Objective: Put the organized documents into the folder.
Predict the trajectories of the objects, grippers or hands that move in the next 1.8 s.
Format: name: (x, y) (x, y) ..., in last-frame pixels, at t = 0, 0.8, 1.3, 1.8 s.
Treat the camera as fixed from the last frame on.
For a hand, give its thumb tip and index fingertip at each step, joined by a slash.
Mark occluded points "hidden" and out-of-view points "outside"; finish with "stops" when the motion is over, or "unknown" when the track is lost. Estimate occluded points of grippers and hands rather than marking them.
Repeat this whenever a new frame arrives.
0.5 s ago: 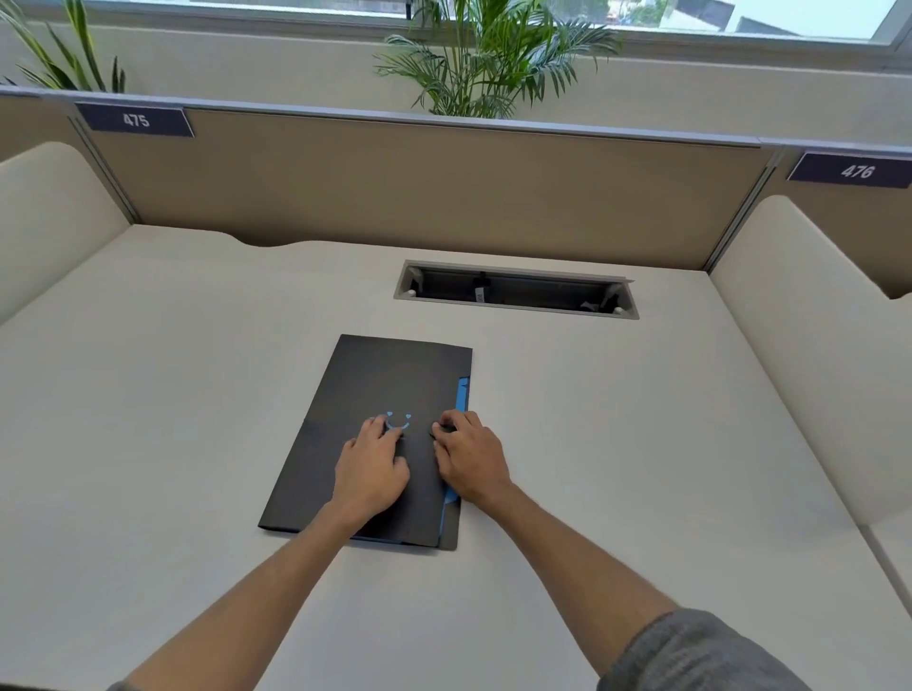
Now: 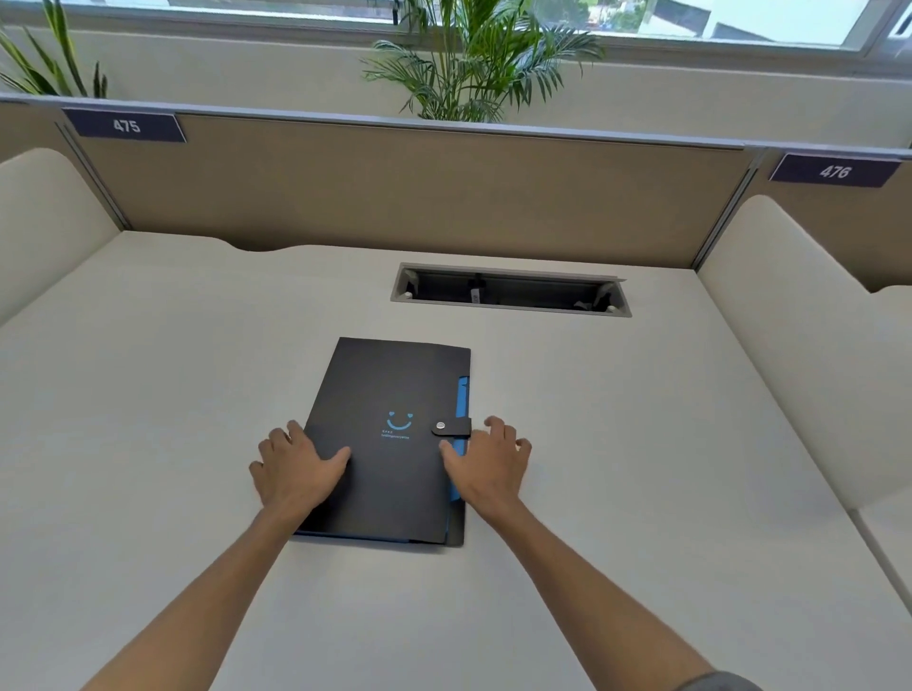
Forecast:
black folder with blue smiley: (386, 432) (358, 392) (322, 337) (315, 327)
left hand: (344, 446)/(294, 436) (299, 412)/(276, 399) (260, 354)/(246, 336) (263, 341)/(248, 324)
right hand: (449, 439)/(469, 440) (414, 399)/(439, 380) (374, 342)/(397, 326) (365, 344)/(379, 335)

